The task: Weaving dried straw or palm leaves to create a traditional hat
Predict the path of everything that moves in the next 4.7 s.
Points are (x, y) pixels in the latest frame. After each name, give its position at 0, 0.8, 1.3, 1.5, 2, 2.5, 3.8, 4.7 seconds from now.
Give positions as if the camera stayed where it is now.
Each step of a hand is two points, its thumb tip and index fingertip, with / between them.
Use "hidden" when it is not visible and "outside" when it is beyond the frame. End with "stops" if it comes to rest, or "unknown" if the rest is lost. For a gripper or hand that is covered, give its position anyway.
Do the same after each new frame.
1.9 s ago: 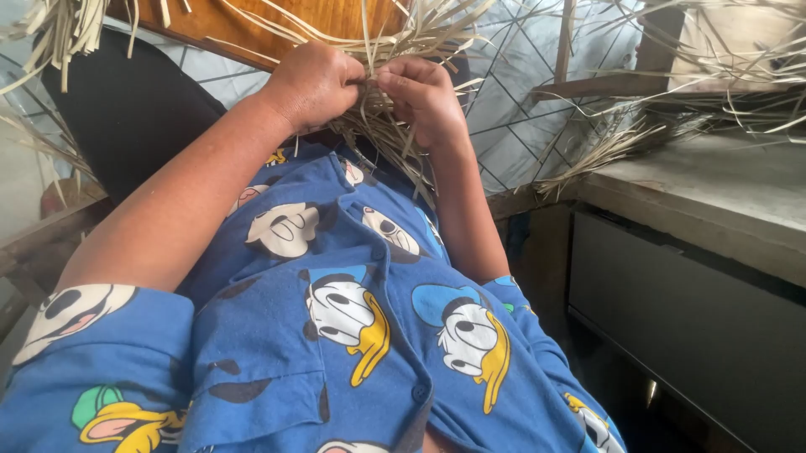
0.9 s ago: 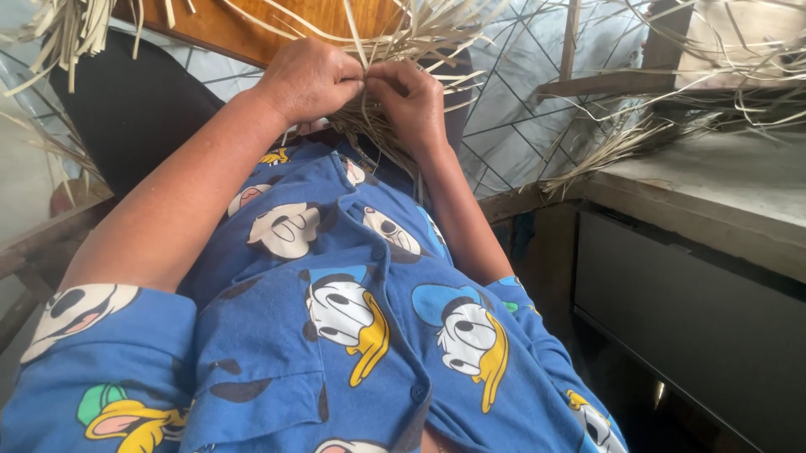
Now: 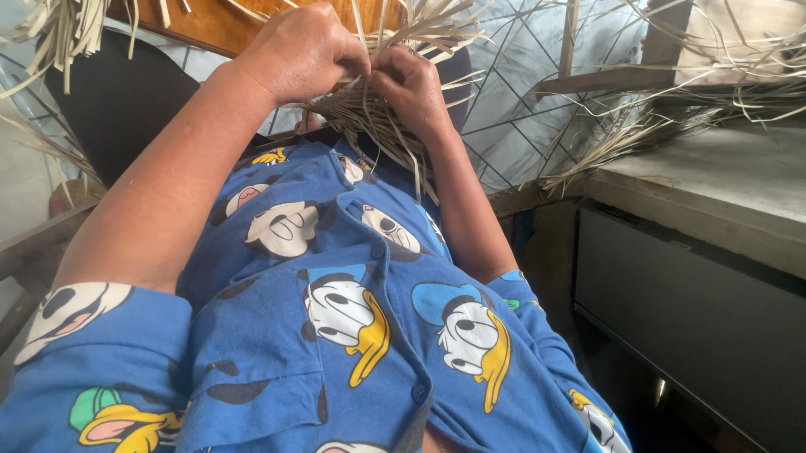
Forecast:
right hand: (371, 75)/(375, 78) (370, 71)/(371, 75) (378, 74)/(377, 73) (395, 81)/(389, 80) (368, 70)/(364, 63) (367, 74)/(361, 71) (365, 95)/(368, 108) (386, 70)/(381, 57)

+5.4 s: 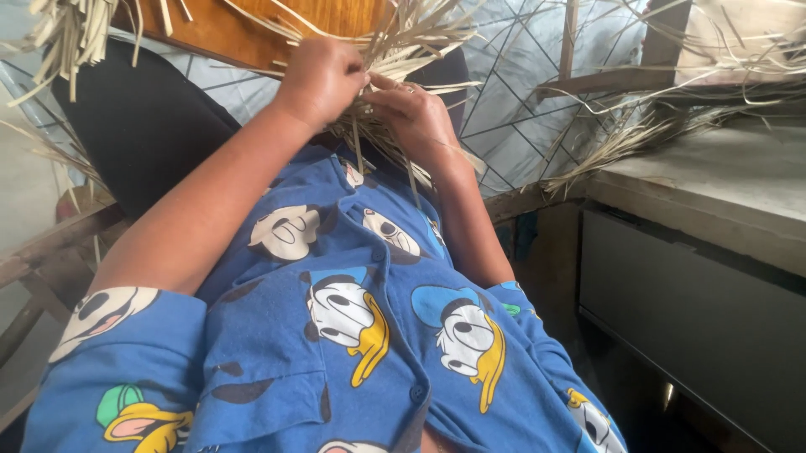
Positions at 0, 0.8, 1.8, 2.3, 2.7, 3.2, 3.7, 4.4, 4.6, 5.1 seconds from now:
left hand: (368, 75)/(351, 84) (351, 73)/(354, 81) (359, 64)/(358, 78) (368, 71)/(354, 85) (365, 75)/(363, 66) (365, 71)/(370, 75) (367, 74)/(360, 79) (341, 61)/(341, 72) (357, 71)/(359, 76) (358, 78)/(360, 81)
right hand: (372, 107)/(363, 95) (389, 70)/(385, 59) (378, 95)/(379, 92) (345, 132)/(343, 127) (376, 85)/(371, 57) (367, 75)/(380, 86) (328, 124)/(336, 132) (374, 101)/(365, 92) (381, 74)/(367, 57) (386, 42)/(375, 39)

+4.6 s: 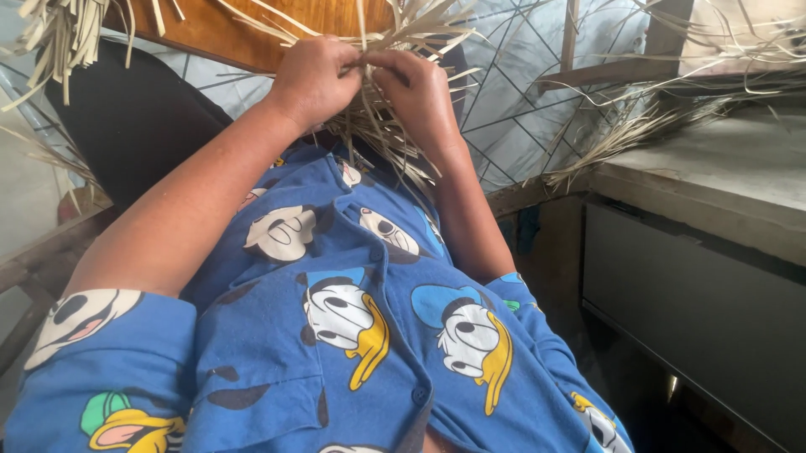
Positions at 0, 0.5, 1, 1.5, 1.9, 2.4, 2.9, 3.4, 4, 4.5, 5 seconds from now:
left hand: (355, 70)/(357, 76) (357, 78)/(359, 81) (342, 77)/(352, 86) (333, 86)/(347, 91) (363, 90)/(348, 91) (345, 82)/(360, 90) (348, 94)/(342, 98) (353, 89)/(337, 98) (362, 83)/(345, 96) (340, 74)/(359, 81) (362, 70)/(353, 80)
right hand: (378, 74)/(364, 56) (383, 42)/(372, 38) (350, 102)/(357, 130) (351, 96)/(363, 109) (369, 70)/(368, 68) (370, 104)/(369, 124) (378, 78)/(380, 81) (395, 81)/(390, 79) (372, 85)/(368, 74) (374, 80)/(381, 84) (375, 69)/(388, 79)

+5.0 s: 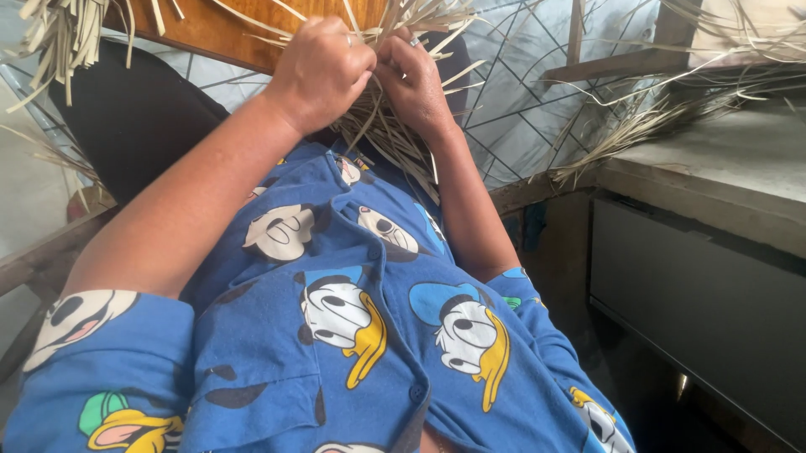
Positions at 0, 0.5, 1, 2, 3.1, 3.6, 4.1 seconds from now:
left hand: (364, 64)/(355, 75) (357, 75)/(354, 76) (358, 75)/(358, 80) (352, 72)/(354, 73) (357, 66)/(359, 70) (346, 67)/(357, 73) (352, 66)/(348, 70)
right hand: (377, 64)/(390, 74) (375, 72)/(376, 77) (373, 83)/(378, 76) (377, 70)/(370, 71) (377, 100)/(370, 80) (394, 64)/(390, 67) (373, 61)/(376, 60)

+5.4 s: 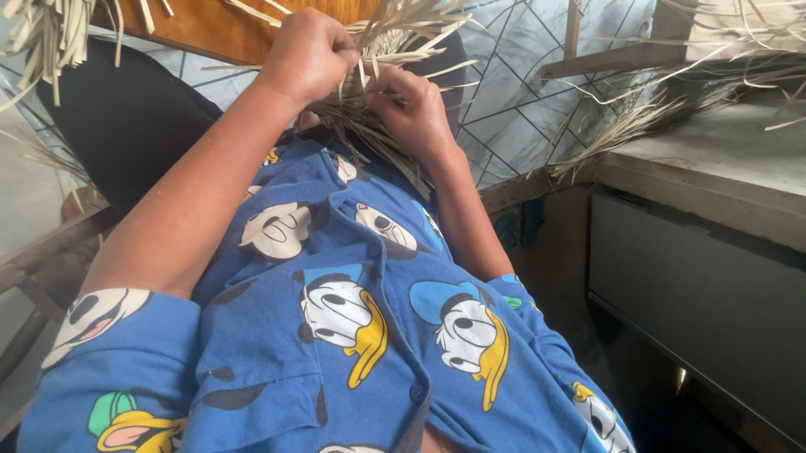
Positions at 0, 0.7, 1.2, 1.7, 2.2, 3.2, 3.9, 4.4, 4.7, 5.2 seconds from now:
left hand: (353, 54)/(358, 68) (357, 61)/(341, 65) (351, 63)/(353, 68) (355, 50)/(333, 62) (356, 53)/(351, 57) (358, 53)/(348, 66) (361, 68)/(364, 56) (372, 49)/(340, 68) (336, 68)/(350, 66) (337, 63)/(345, 79)
right hand: (370, 99)/(372, 98) (367, 63)/(375, 60) (377, 66)/(378, 74) (385, 65)/(370, 50) (369, 56)/(366, 39) (362, 96)/(359, 89) (370, 73)/(367, 45) (333, 89)/(337, 103) (323, 115)/(308, 108) (359, 70)/(362, 104)

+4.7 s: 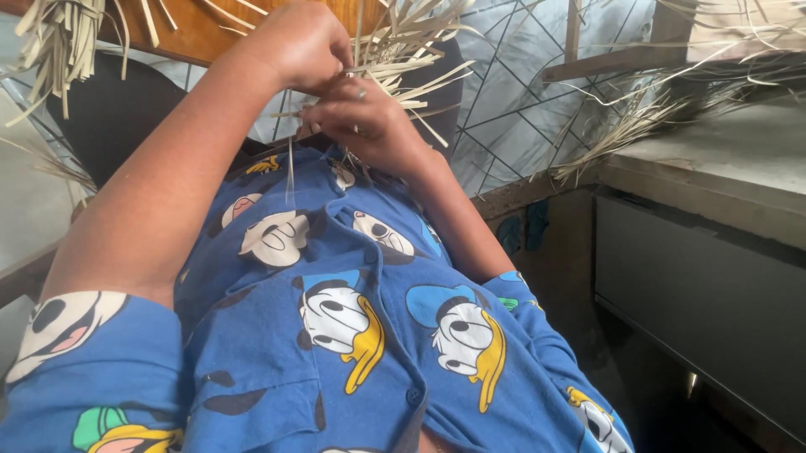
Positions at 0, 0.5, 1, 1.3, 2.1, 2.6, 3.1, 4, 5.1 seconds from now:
left hand: (334, 74)/(348, 72) (335, 69)/(344, 85) (352, 78)/(334, 91) (356, 77)/(332, 93) (347, 53)/(323, 72) (347, 67)/(358, 67) (345, 59)/(348, 68) (339, 66)/(349, 71) (346, 66)/(334, 79)
right hand: (321, 122)/(305, 115) (356, 76)/(359, 110) (364, 67)/(366, 74) (379, 70)/(376, 69) (361, 70)/(361, 68) (362, 62)/(370, 69) (362, 60)/(371, 69) (412, 59)/(408, 64) (351, 62)/(356, 59)

